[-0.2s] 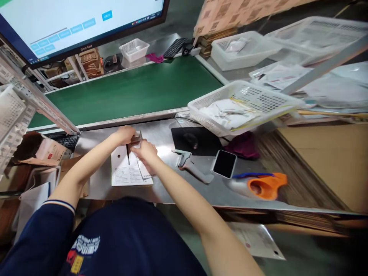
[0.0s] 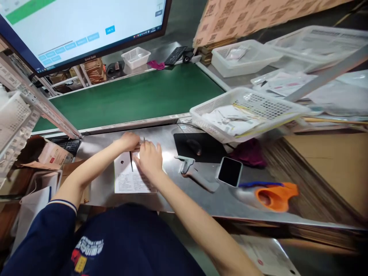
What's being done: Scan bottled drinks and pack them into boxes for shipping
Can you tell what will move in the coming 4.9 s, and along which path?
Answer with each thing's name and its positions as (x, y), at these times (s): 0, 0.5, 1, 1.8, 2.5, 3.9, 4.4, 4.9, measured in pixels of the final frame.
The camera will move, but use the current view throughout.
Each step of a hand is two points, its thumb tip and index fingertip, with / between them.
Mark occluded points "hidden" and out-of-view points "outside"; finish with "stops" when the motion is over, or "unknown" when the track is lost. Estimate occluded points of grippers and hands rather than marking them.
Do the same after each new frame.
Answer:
green and white drink carton with brown inner flap: (133, 170) (132, 170) (130, 167) (131, 163) (128, 164) (138, 163) stops
white printed shipping label: (148, 175) (153, 170) (151, 171) (152, 169) (147, 170) (159, 161) stops
left hand: (138, 146)/(134, 145) (136, 147)/(134, 147) (131, 143)/(133, 142) (127, 131)/(123, 137) (117, 171)/(127, 173) (129, 168)/(132, 166) (127, 169)/(134, 167) (125, 172)/(134, 166)
right hand: (133, 156)/(138, 146) (123, 166)/(123, 161) (123, 169)/(124, 160) (124, 170)/(123, 160) (129, 181)/(127, 168) (131, 174)/(135, 170) (126, 165)/(131, 168) (125, 166)/(130, 168)

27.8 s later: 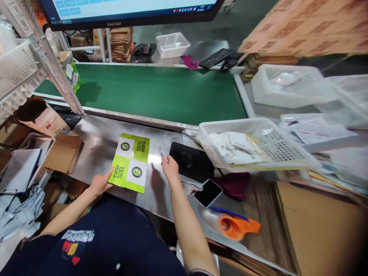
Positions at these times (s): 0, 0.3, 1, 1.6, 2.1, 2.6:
small pale utility knife: (163, 155) (142, 141) (140, 157) (135, 194) (135, 192) (156, 200)
left hand: (111, 183)/(112, 168) (120, 185)/(121, 169) (121, 185)/(123, 168) (123, 181)/(123, 174) (121, 178)/(120, 173) (122, 182)/(124, 171)
right hand: (163, 158)/(161, 157) (142, 141)/(143, 141) (139, 158)/(140, 158) (138, 202)/(135, 193) (135, 197)/(132, 187) (158, 203)/(157, 196)

